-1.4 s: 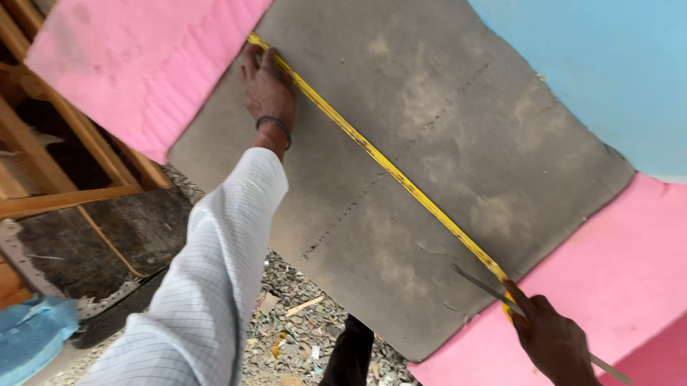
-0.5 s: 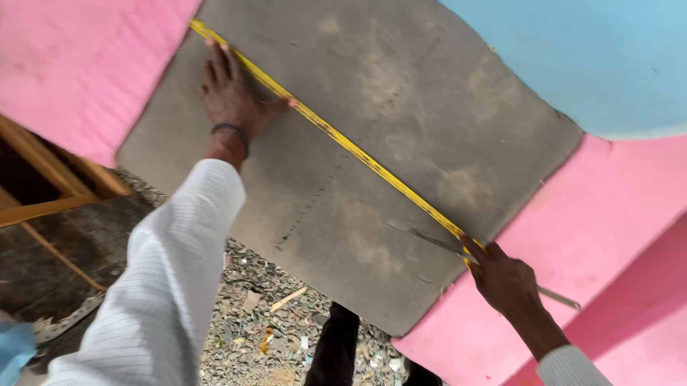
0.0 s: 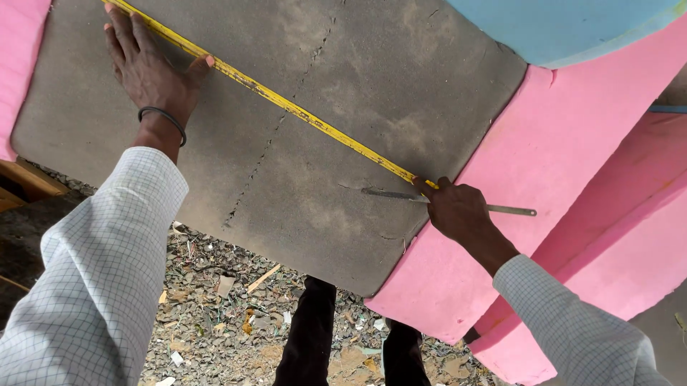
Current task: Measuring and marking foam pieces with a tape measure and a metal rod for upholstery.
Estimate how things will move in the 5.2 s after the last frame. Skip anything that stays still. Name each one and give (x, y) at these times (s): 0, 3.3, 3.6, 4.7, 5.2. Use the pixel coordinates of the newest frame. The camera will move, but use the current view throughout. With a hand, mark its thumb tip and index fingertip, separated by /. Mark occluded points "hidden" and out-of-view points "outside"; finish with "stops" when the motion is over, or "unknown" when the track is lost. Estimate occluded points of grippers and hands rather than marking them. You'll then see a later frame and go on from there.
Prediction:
yellow tape measure: (311, 119) hidden (371, 153) (373, 149) (356, 140)
thin flat metal rod: (449, 202) (577, 276) (586, 265) (492, 205) (436, 179)
right hand: (429, 203)/(417, 176) (566, 266)/(568, 262) (565, 260)/(568, 259) (473, 203)/(483, 201) (423, 178)/(432, 179)

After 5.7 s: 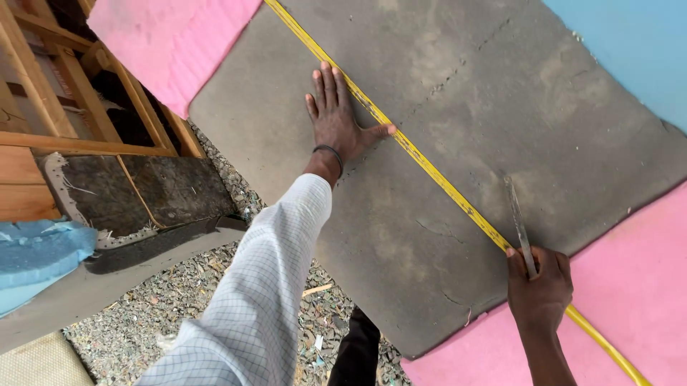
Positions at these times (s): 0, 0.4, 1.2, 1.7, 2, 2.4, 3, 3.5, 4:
yellow tape measure: (440, 180) (423, 163) (392, 132) (390, 129) (394, 134) stops
thin flat metal rod: (528, 255) (475, 194) (403, 120) stops
left hand: (397, 130)/(333, 69) (401, 136)/(335, 72) (317, 51)/(308, 37) (267, 5)/(262, 7) (268, 5)/(266, 8) outside/(266, 6) (307, 28)/(277, 10) (359, 95)/(294, 28) (361, 102)/(295, 29)
right hand: (515, 254)/(523, 255) (481, 208)/(477, 191) (394, 139)/(401, 128) (396, 138)/(400, 131) (394, 138)/(399, 131) (394, 137)/(398, 128) (396, 139)/(400, 131) (392, 140)/(399, 131) (389, 140)/(398, 129)

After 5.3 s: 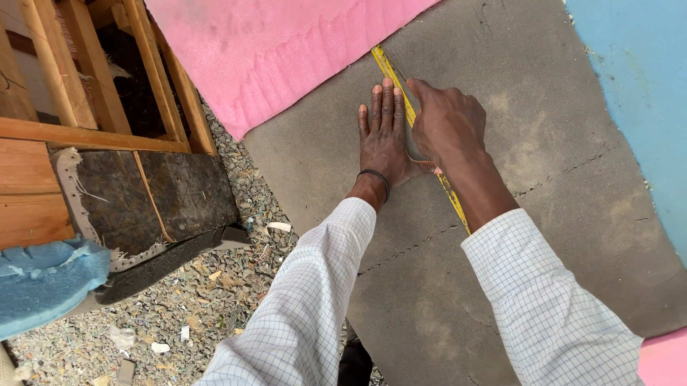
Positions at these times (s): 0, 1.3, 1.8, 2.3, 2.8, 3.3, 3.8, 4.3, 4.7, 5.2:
yellow tape measure: (459, 212) (490, 265) (495, 273) (493, 270) (495, 269) (495, 272) (501, 281) (505, 289) stops
thin flat metal rod: (424, 161) (531, 299) (516, 283) (514, 281) (540, 302) (535, 299) (559, 338) outside outside outside
left hand: (439, 172)/(399, 89) (437, 169)/(392, 87) (466, 212)/(431, 156) (504, 282)/(475, 232) (511, 279)/(474, 228) (510, 281)/(472, 230) (511, 280)/(473, 230) (511, 279)/(473, 230) (511, 283)/(470, 229) (498, 269)/(470, 225)
right hand: (426, 112)/(413, 87) (524, 303)/(532, 294) (500, 288)/(508, 288) (502, 289)/(510, 285) (530, 298)/(525, 280) (530, 298)/(524, 283) (545, 329)/(537, 313) outside outside outside

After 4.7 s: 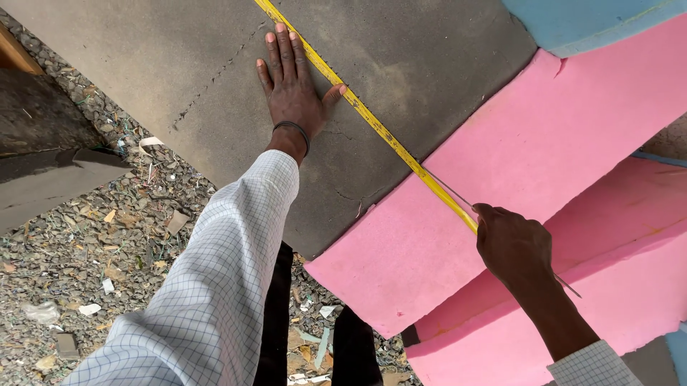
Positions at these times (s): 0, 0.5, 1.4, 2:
yellow tape measure: (352, 99) (355, 102) (352, 101) (333, 104)
thin flat metal rod: (500, 228) (484, 228) (509, 249) (480, 297)
left hand: (352, 84)/(292, 33) (344, 79)/(290, 29) (343, 84)/(291, 31) (343, 111)/(332, 110)
right hand: (488, 221)/(478, 209) (471, 248)/(488, 230) (501, 264)/(510, 248) (482, 318)/(489, 299)

